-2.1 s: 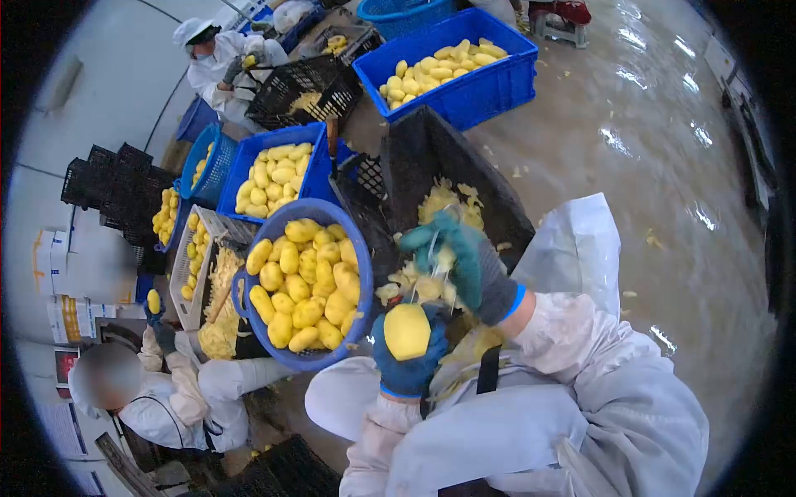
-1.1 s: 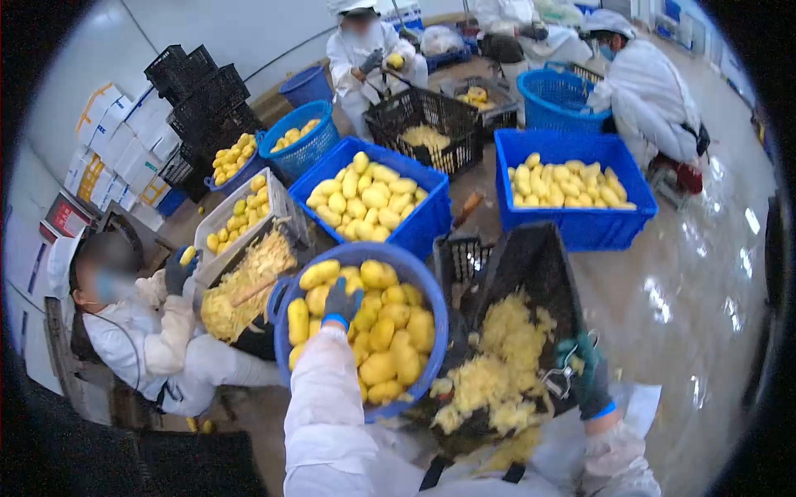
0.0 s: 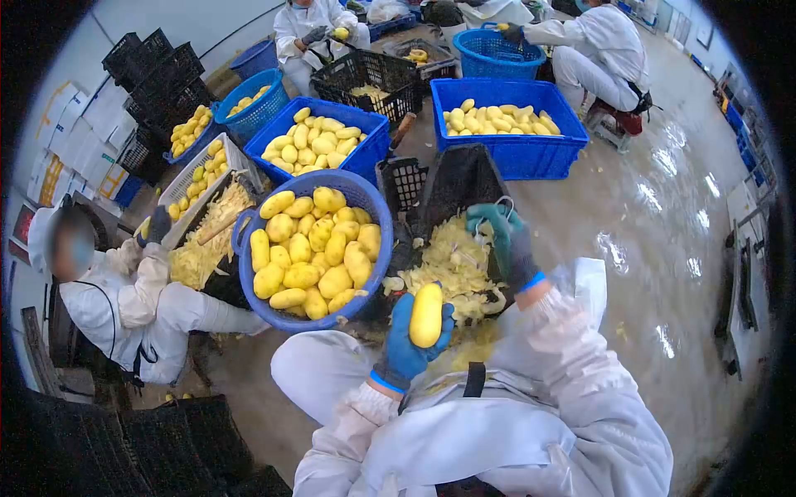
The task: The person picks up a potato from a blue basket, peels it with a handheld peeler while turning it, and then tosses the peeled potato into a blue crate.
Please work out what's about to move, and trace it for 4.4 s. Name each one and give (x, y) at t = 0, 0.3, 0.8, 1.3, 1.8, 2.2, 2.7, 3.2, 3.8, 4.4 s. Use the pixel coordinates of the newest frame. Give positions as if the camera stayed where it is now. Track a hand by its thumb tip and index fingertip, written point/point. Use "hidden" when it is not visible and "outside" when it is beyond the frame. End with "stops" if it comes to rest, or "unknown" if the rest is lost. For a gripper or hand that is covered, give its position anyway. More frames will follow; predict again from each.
long yellow potato: (425, 316) (433, 320) (441, 314) (439, 310) (436, 308) (439, 297) (445, 304) (454, 303) (452, 308) (440, 301)
metal Y-shaped peeler: (490, 231) (495, 239) (461, 267) (472, 251) (485, 244) (461, 282) (488, 241) (478, 247) (492, 247) (481, 250)
left hand: (433, 316)/(434, 295) (428, 312)/(443, 301) (456, 324)/(442, 295) (429, 302)/(447, 291) (429, 305)/(439, 282) (440, 298)/(444, 274) (466, 309)/(452, 285) (440, 296)/(461, 286) (458, 312)/(451, 275) (443, 317)/(423, 266)
right hand: (483, 214)/(468, 217) (484, 236)/(471, 226) (465, 253)/(452, 255) (478, 235)/(463, 234) (492, 220)/(479, 219) (462, 260)/(446, 259) (488, 224)/(473, 226) (482, 233)/(466, 233) (503, 221)/(486, 223) (483, 234)/(469, 236)

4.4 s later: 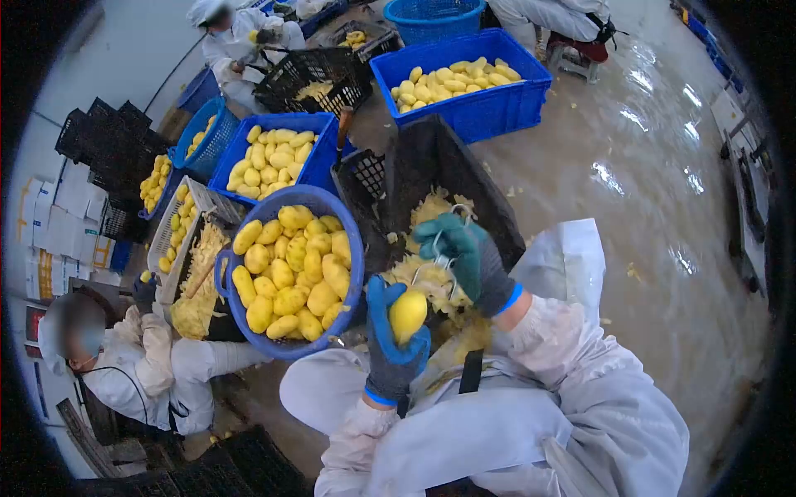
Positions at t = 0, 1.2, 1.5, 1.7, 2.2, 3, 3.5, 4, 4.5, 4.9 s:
long yellow potato: (408, 316) (426, 315) (424, 317) (419, 312) (415, 316) (416, 313) (426, 319) (418, 310) (414, 310) (410, 302)
metal Y-shaped peeler: (440, 250) (430, 270) (436, 256) (427, 272) (458, 235) (430, 252) (432, 268) (448, 253) (461, 229) (429, 281)
left hand: (416, 330)/(380, 285) (433, 318)/(428, 291) (400, 310)/(423, 291) (426, 311)/(423, 289) (434, 316)/(421, 290) (445, 318)/(419, 290) (423, 318)/(423, 284) (417, 307)/(425, 289) (389, 293)/(414, 276) (391, 293)/(410, 271)
right hand: (438, 232)/(423, 236) (437, 242)/(419, 244) (439, 236)/(422, 239) (430, 257)/(414, 263) (462, 207)/(443, 215) (436, 235)/(418, 237) (440, 238)/(419, 247) (445, 233)/(424, 238) (462, 203)/(442, 215) (432, 255)/(415, 263)

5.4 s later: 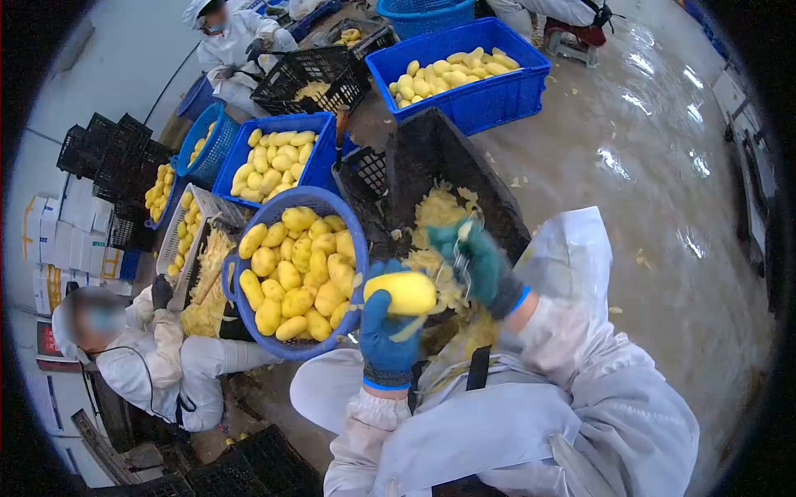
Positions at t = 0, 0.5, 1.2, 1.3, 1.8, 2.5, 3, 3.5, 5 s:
long yellow potato: (400, 293) (434, 311) (433, 317) (435, 314) (430, 313) (428, 325) (426, 326) (421, 328) (419, 322)
metal Y-shaped peeler: (460, 257) (441, 270) (465, 233) (447, 268) (440, 256) (453, 242) (442, 255) (434, 268) (464, 230)
left hand: (382, 297)/(386, 269) (448, 327)/(425, 290) (454, 333)/(426, 287) (451, 331)/(421, 286) (444, 325)/(409, 283) (444, 348)/(435, 305) (435, 346)/(433, 312) (430, 345)/(434, 323) (400, 319)/(423, 300)
right hand: (462, 222)/(437, 237) (445, 238)/(426, 246) (465, 207)/(454, 209) (437, 253)/(428, 254) (438, 238)/(430, 243) (455, 204)/(434, 219) (448, 222)/(426, 240) (436, 233)/(419, 245) (475, 202)/(452, 209)

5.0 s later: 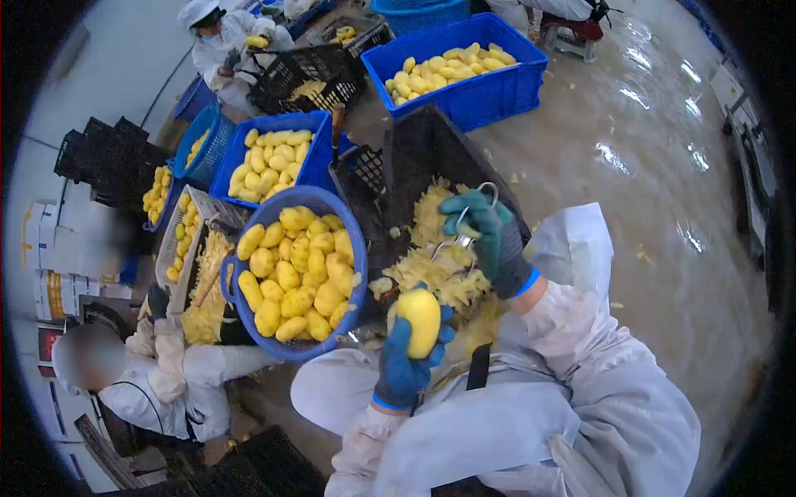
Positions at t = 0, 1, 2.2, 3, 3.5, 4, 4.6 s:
long yellow potato: (418, 322) (204, 161) hidden hidden hidden hidden hidden
blemished yellow potato: hidden hidden (427, 335) (414, 322) (417, 321) (387, 303) (381, 292)
metal Y-shaped peeler: (463, 229) (473, 213) (415, 306) (443, 261) (463, 230) (465, 150) (342, 119)
left hand: (399, 320)/(422, 299) (300, 243)/(288, 232) (402, 314)/(423, 297) (386, 300)/(421, 287) (382, 298)/(414, 284) (388, 296)/(392, 279) (371, 278)/(385, 266)
right hand: (473, 200)/(450, 207) (470, 173)/(460, 190) (406, 296)/(400, 297) (441, 244)/(428, 247) (459, 205)/(435, 215) (457, 152)/(447, 139) (327, 147)/(328, 144)

